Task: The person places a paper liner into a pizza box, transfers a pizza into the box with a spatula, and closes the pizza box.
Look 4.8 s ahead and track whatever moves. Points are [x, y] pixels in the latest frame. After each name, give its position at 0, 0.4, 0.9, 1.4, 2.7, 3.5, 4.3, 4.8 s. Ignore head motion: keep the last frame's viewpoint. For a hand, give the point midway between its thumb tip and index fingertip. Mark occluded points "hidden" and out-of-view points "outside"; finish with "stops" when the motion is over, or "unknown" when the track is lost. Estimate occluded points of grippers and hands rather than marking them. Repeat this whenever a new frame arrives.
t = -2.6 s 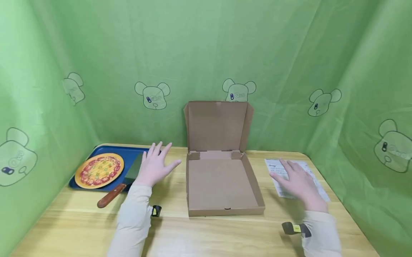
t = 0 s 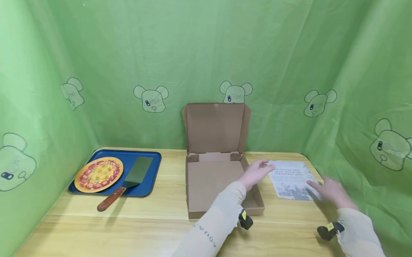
white printed paper liner: [293, 179] [293, 179] [293, 179] [292, 178] [295, 172] [294, 168] [287, 163] [275, 159]
left hand: [281, 162] [293, 169] [289, 174] [287, 175] [285, 176] [284, 174] [274, 167] [260, 164]
right hand: [324, 176] [324, 180] [321, 184] [321, 184] [325, 183] [323, 178] [316, 171] [304, 168]

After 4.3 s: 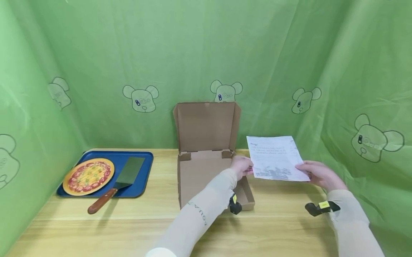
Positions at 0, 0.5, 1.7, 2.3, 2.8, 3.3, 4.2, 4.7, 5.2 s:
white printed paper liner: [276, 158] [264, 156] [223, 160] [212, 172] [212, 178] [212, 180] stops
left hand: [264, 164] [251, 161] [210, 166] [199, 170] [205, 179] [206, 183] [204, 163] [208, 165] unknown
right hand: [304, 166] [292, 164] [255, 166] [243, 175] [241, 179] [239, 178] [230, 183] [228, 191] [231, 190]

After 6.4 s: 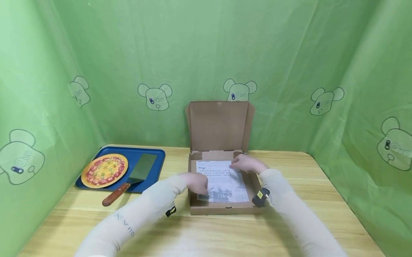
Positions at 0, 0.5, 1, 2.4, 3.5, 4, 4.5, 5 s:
left hand: [214, 191] [216, 196] [218, 191] [174, 159] [100, 153] [95, 162] [103, 172] [102, 175]
right hand: [240, 165] [241, 169] [240, 168] [220, 165] [167, 178] [142, 192] [125, 196] [121, 195]

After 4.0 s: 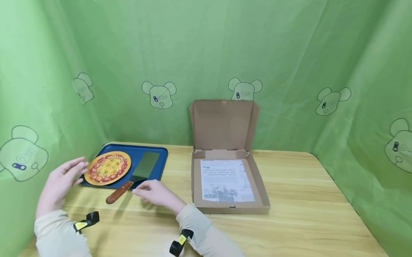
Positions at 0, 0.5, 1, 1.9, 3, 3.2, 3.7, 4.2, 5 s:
metal spatula with wooden handle: [136, 178] [136, 178] [136, 179] [142, 179] [149, 162] [148, 163] [148, 162] [150, 160] [164, 156]
left hand: [98, 159] [107, 169] [106, 173] [110, 166] [149, 160] [154, 162] [155, 161] [154, 161] [171, 161]
right hand: [145, 191] [129, 195] [125, 194] [139, 194] [153, 184] [155, 185] [159, 188] [165, 182] [191, 168]

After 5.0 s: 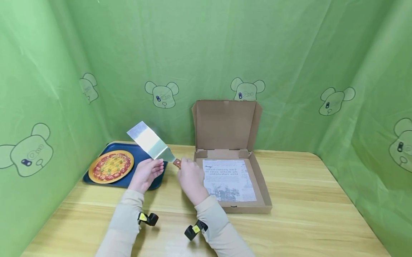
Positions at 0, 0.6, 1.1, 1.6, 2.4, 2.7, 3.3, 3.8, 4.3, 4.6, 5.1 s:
metal spatula with wooden handle: [166, 155] [171, 154] [173, 152] [174, 154] [176, 155] [178, 158] [174, 166] [166, 172] [152, 172] [153, 173] [144, 169]
left hand: [173, 160] [175, 159] [152, 163] [116, 168] [103, 179] [104, 180] stops
right hand: [193, 167] [196, 163] [198, 162] [198, 162] [203, 162] [205, 161] [201, 161] [190, 164] [175, 163] [175, 163] [166, 153]

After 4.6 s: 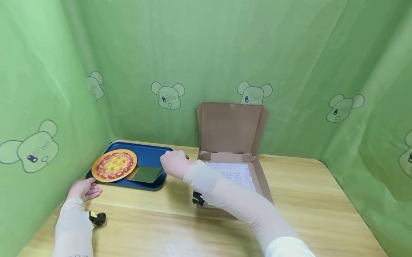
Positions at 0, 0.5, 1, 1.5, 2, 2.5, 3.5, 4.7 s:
metal spatula with wooden handle: [156, 173] [148, 170] [149, 172] [152, 169] [144, 178] [147, 177] [140, 176] [135, 167]
small round pizza: [115, 166] [113, 165] [113, 165] [115, 163] [115, 164] [115, 163] [117, 159] [119, 156]
right hand: [179, 164] [170, 155] [171, 160] [175, 159] [167, 170] [169, 170] [163, 177] [153, 166]

